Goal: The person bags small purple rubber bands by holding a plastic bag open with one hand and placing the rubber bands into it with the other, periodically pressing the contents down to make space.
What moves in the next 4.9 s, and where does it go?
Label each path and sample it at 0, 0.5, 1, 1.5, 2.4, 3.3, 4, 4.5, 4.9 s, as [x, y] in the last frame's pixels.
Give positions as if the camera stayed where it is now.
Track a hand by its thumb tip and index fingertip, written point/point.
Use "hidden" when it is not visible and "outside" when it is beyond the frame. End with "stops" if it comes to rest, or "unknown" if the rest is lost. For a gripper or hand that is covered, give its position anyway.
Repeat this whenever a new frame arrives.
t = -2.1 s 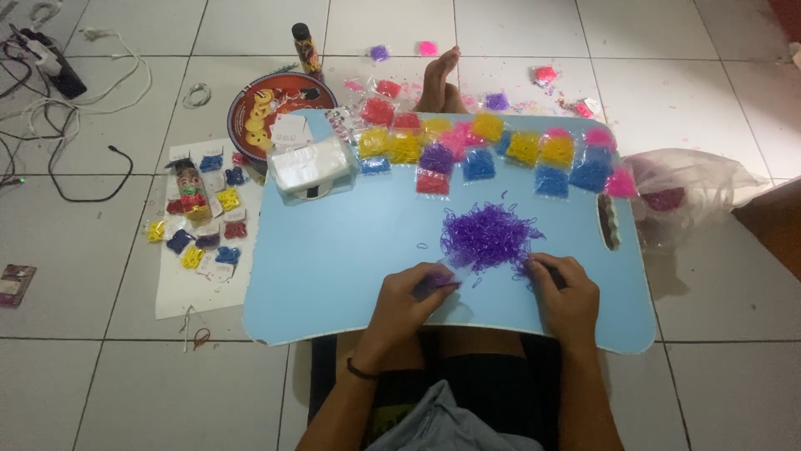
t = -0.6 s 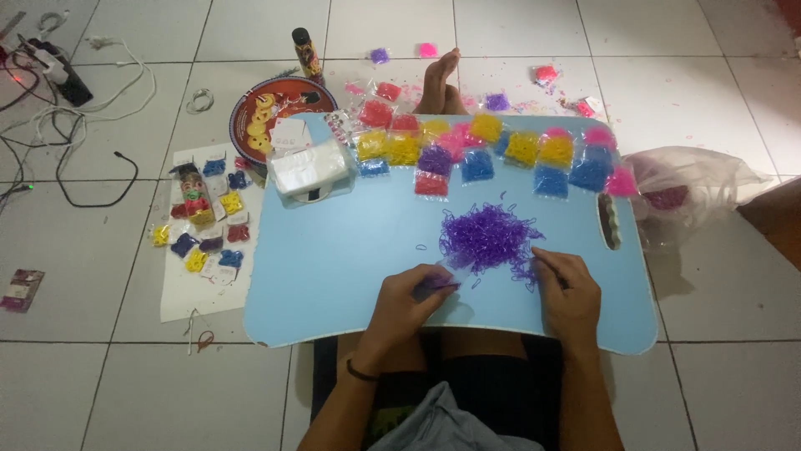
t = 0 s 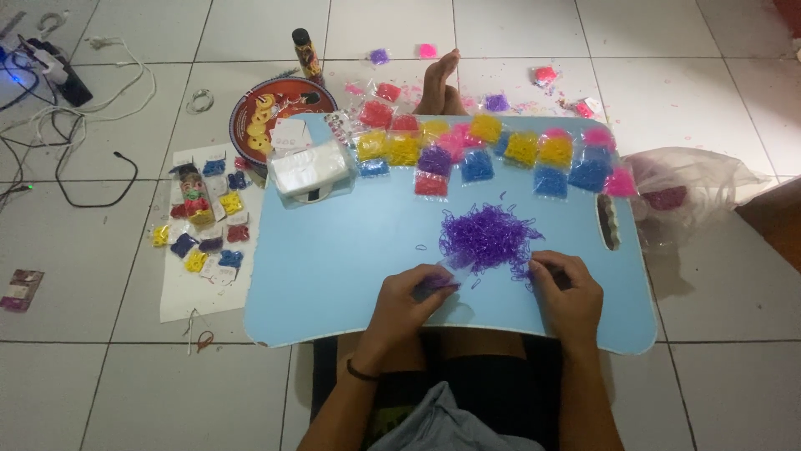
pinch of purple rubber bands: hidden hidden hidden [526, 266] [497, 249] [447, 270] hidden hidden hidden
right hand: [537, 267]/[538, 263] [537, 267]/[536, 263] [535, 265]/[536, 271] [533, 265]/[534, 266] [504, 255]/[497, 248] [456, 277]/[451, 264] [532, 292]/[552, 264] [510, 269]/[516, 260] [513, 270]/[522, 268]

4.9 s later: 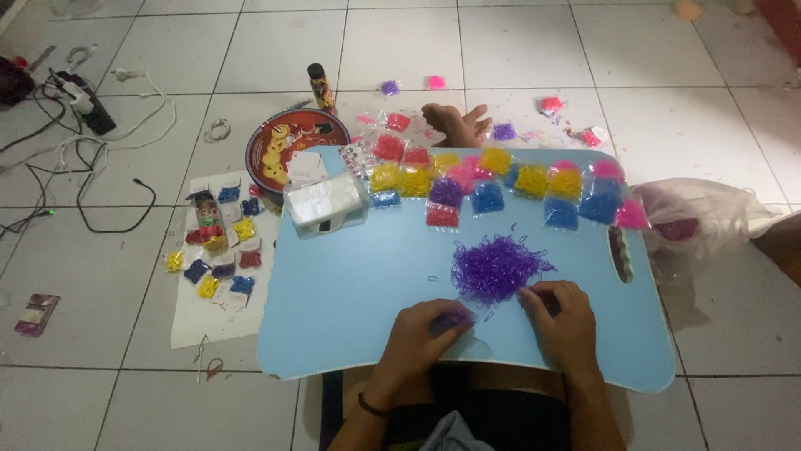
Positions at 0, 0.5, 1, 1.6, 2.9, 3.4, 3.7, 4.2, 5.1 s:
pinch of purple rubber bands: hidden hidden hidden [529, 293] [457, 299] hidden hidden hidden hidden
right hand: [523, 298]/[532, 295] [531, 297]/[533, 284] [531, 298]/[535, 288] [534, 299]/[538, 291] [469, 303]/[463, 295] [466, 314]/[467, 306] [470, 314]/[469, 306] [531, 285]/[530, 264] [547, 281]/[544, 281]

